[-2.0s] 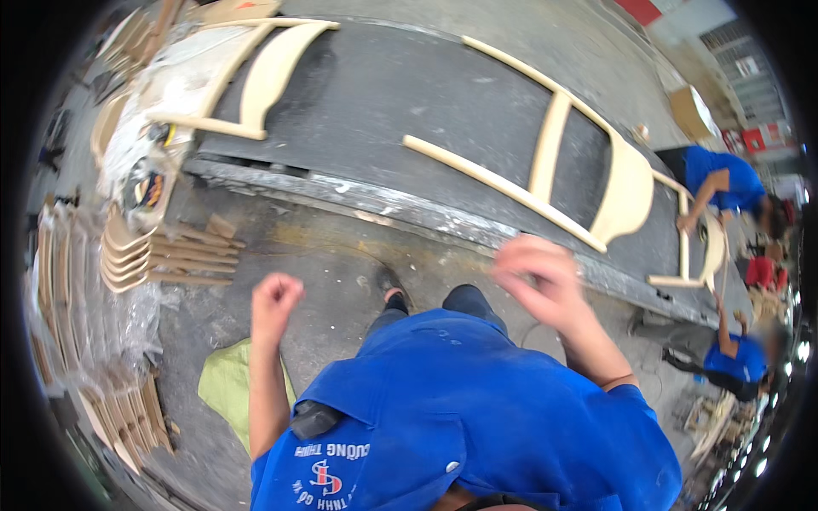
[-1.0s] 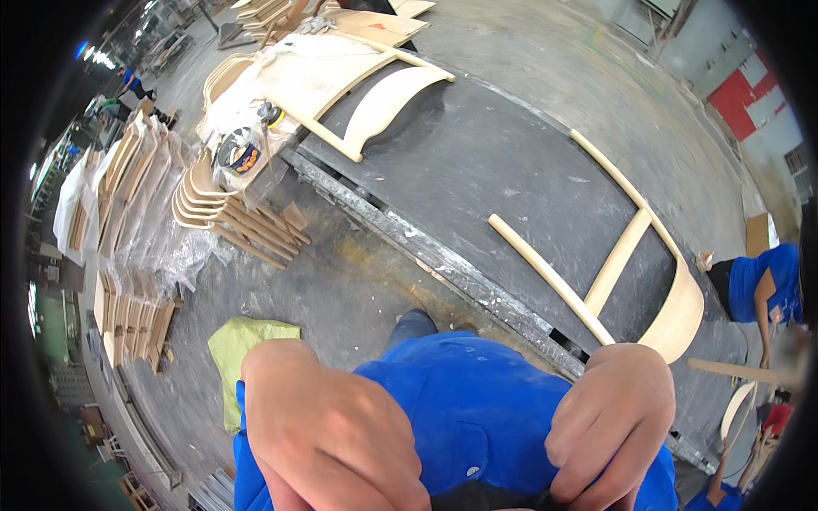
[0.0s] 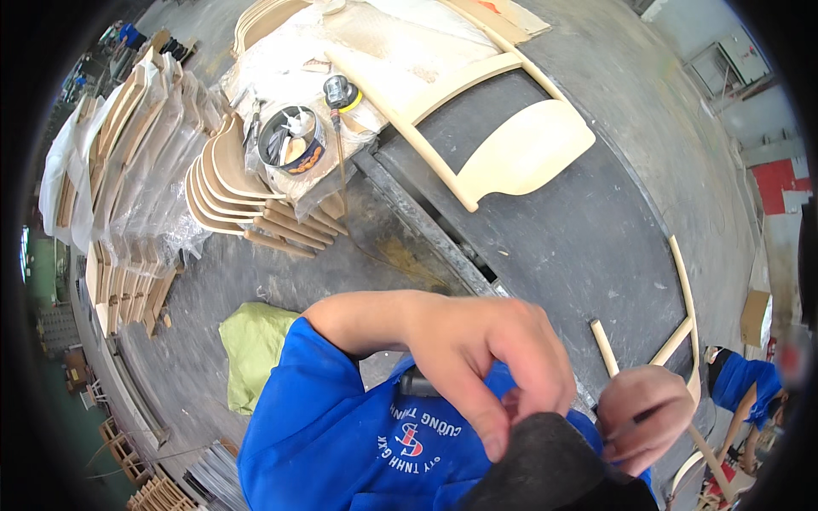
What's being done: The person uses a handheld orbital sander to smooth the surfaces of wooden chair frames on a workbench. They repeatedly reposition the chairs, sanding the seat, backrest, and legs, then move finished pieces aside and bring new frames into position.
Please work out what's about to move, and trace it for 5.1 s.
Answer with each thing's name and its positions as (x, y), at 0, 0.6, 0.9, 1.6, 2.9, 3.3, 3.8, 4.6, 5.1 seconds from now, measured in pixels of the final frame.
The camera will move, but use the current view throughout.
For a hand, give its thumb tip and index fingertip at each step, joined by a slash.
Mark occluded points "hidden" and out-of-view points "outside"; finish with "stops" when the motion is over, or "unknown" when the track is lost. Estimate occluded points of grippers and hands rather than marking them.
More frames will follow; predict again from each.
yellow and black orbital sander: (341, 93) (342, 96) (337, 97) (470, 119) (478, 494) (480, 484) (514, 476) outside outside
light wooden chair back frame: (671, 345) (671, 345) (671, 345) (671, 345) (662, 379) (650, 349) (630, 305) (630, 305) (626, 297)
left hand: (492, 465)/(510, 458) (346, 127)/(329, 123) (340, 101)/(344, 107) (464, 165)/(464, 169) (606, 359)/(613, 350) (575, 325)/(584, 317) (535, 292)/(543, 282) stops
right hand: (602, 493)/(601, 457) (521, 387)/(522, 381) (512, 383)/(516, 379) (532, 246)/(578, 212) (469, 489)/(483, 486) (473, 478)/(486, 472) (500, 472)/(519, 468) (461, 508)/(472, 502) outside

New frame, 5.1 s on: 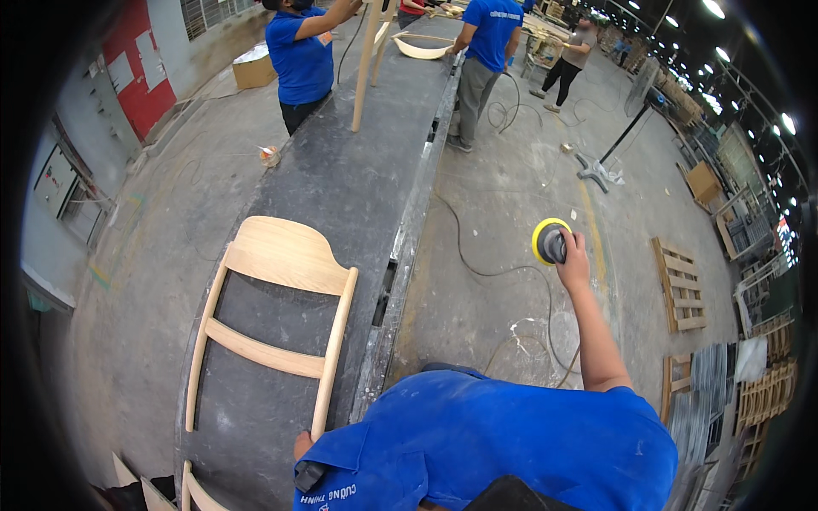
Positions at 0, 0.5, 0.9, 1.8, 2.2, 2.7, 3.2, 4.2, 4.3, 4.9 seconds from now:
yellow and black orbital sander: (552, 243) (471, 184) (448, 151) (308, 233) (251, 238) (249, 233) (251, 231) (314, 213) (310, 211) (270, 197)
light wooden chair back frame: (262, 354) (264, 351) (266, 333) (255, 331) (259, 332) (261, 332) (263, 328) (262, 317) (263, 316) hidden
left hand: (322, 437)/(309, 437) (323, 436)/(306, 438) (333, 391)/(310, 389) (293, 323)/(270, 331) (297, 320)/(277, 326) (299, 318)/(282, 322) (299, 314)/(283, 319) stops
right hand: (558, 261)/(561, 232) (489, 179)/(471, 155) (458, 145)/(431, 142) (324, 231)/(298, 237) (252, 237)/(232, 234) (251, 231)/(230, 226) (254, 229)/(233, 224) (323, 213)/(299, 214) (322, 211)/(297, 210) (273, 196)/(253, 190)

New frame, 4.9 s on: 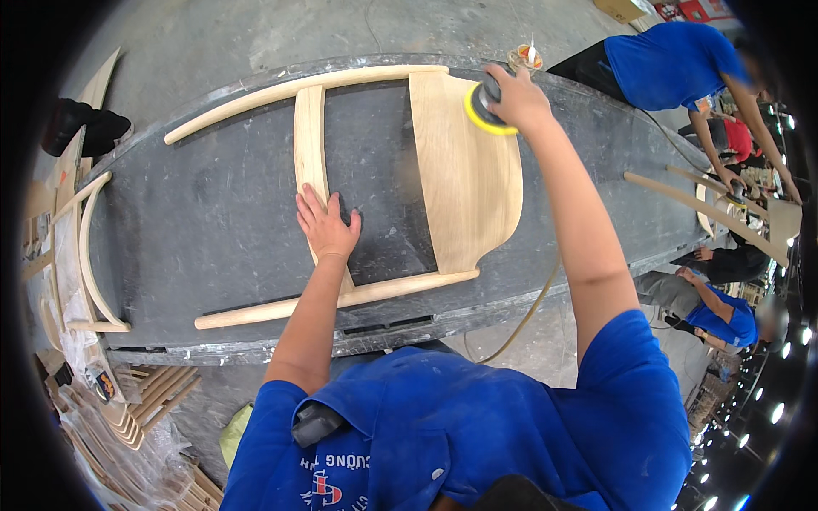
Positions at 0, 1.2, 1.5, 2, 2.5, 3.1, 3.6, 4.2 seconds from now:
yellow and black orbital sander: (489, 103) (515, 213) (513, 131) (512, 138) (513, 227) (519, 186) (498, 302) (482, 336)
light wooden chair back frame: hidden hidden (321, 180) (325, 180) (328, 179) (339, 178) (297, 193) (285, 206)
right hand: (492, 109)/(489, 72) (508, 229)/(516, 201) (516, 139)/(522, 102) (517, 142)/(513, 106) (507, 252)/(517, 226) (522, 206)/(523, 175) (498, 319)/(512, 290) (488, 348)/(490, 314)

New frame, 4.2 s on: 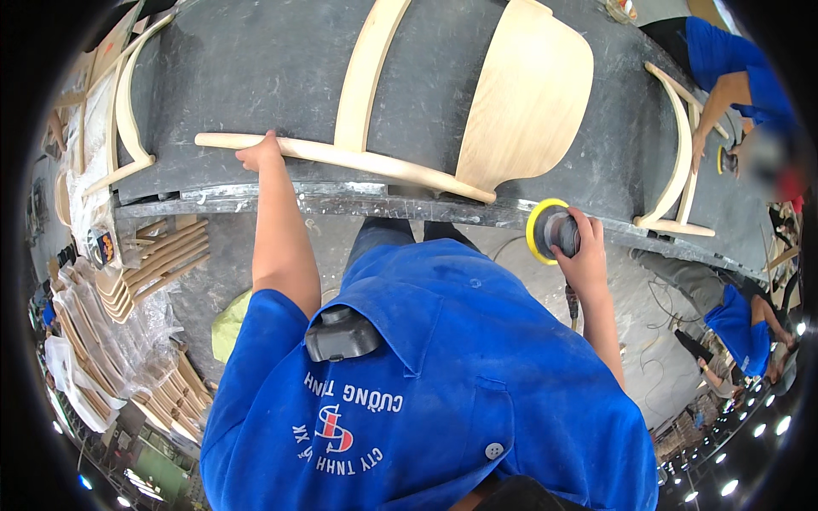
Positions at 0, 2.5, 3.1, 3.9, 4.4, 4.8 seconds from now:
yellow and black orbital sander: (556, 233) (473, 83) (483, 84) (555, 78) (528, 86) (487, 96)
light wooden chair back frame: (366, 66) outside hidden hidden hidden hidden
right hand: (557, 250)/(571, 210) (489, 96)/(465, 50) (500, 99)/(479, 57) (558, 87)/(547, 41) (545, 87)/(522, 54) (508, 106)/(483, 65)

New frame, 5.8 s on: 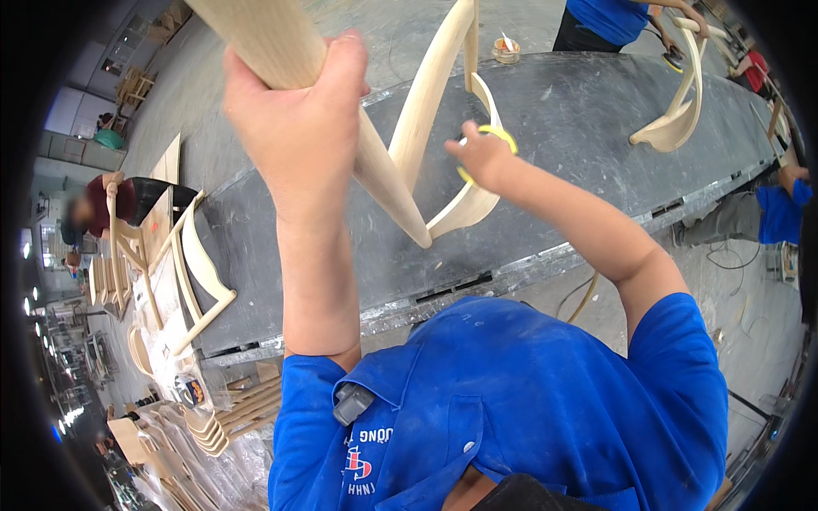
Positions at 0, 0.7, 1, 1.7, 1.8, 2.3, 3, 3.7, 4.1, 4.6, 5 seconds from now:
yellow and black orbital sander: (487, 148) (495, 130) (481, 172) (489, 171) (486, 151) (500, 90) (452, 228) (418, 241) (403, 179) (406, 126) (414, 180)
light wooden chair back frame: (428, 89) (372, 125) (345, 183) (379, 205) (381, 204) (392, 203) (405, 200) (408, 181) (419, 203) (425, 191) (425, 192)
left hand: (354, 28)/(305, 30) (230, 184)/(216, 191) (263, 274)/(268, 281) (332, 294)/(338, 310) (334, 294)/(338, 314) (345, 295)/(349, 318) (355, 290)/(360, 312) (363, 286)/(369, 306) (369, 288)/(374, 308) (375, 291)/(380, 312) (382, 300)/(380, 319)
right hand: (475, 167)/(452, 151) (495, 136)/(474, 109) (492, 182)/(477, 156) (497, 180)/(473, 161) (496, 151)/(472, 132) (501, 92)/(484, 73) (472, 232)/(443, 196) (432, 246)/(407, 241) (414, 179)/(394, 163) (410, 127)/(397, 106) (425, 179)/(407, 165)

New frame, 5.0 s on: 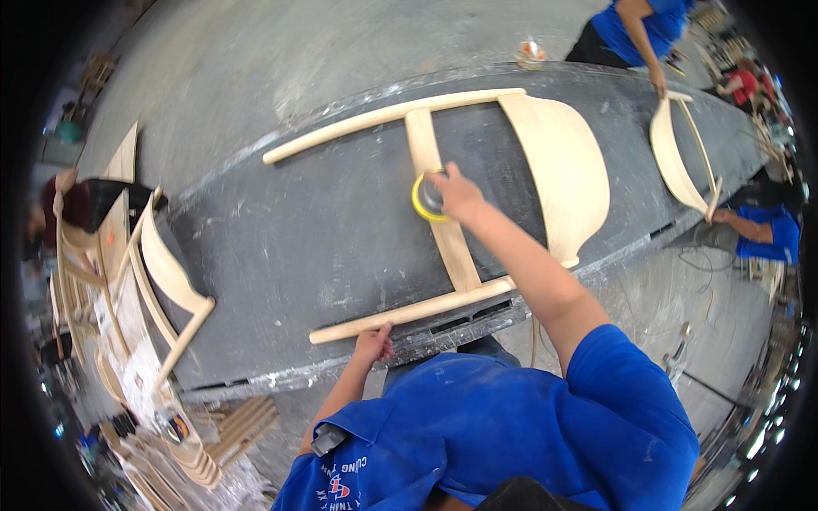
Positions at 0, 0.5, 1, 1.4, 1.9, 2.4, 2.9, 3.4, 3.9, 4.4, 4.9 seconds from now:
yellow and black orbital sander: (435, 195) (506, 304) (559, 370) (583, 333) (639, 264) (647, 179) (671, 173) (634, 182) (569, 269) (571, 349) (570, 352)
light wooden chair back frame: (437, 204) (437, 197) (428, 194) (357, 183) (389, 201) (413, 219) (422, 218) (444, 215) (443, 202) (439, 174) (408, 150)
left hand: (393, 326)/(390, 345) (428, 198)/(403, 191) (439, 163)/(408, 159) (361, 143)/(318, 134) (297, 98)/(294, 96) (300, 133)/(329, 138) (328, 127)/(350, 134) (351, 118)/(369, 139) (389, 80)/(382, 97) (365, 22)/(357, 35) (283, 153)/(306, 120)
right hand: (449, 196)/(427, 177) (515, 312)/(506, 275) (559, 376)/(567, 353) (581, 342)/(591, 316) (633, 288)/(644, 268) (641, 211)/(658, 163) (663, 201)/(687, 155) (632, 209)/(639, 175) (575, 286)/(581, 258) (570, 359)/(582, 336) (569, 359)/(580, 335)

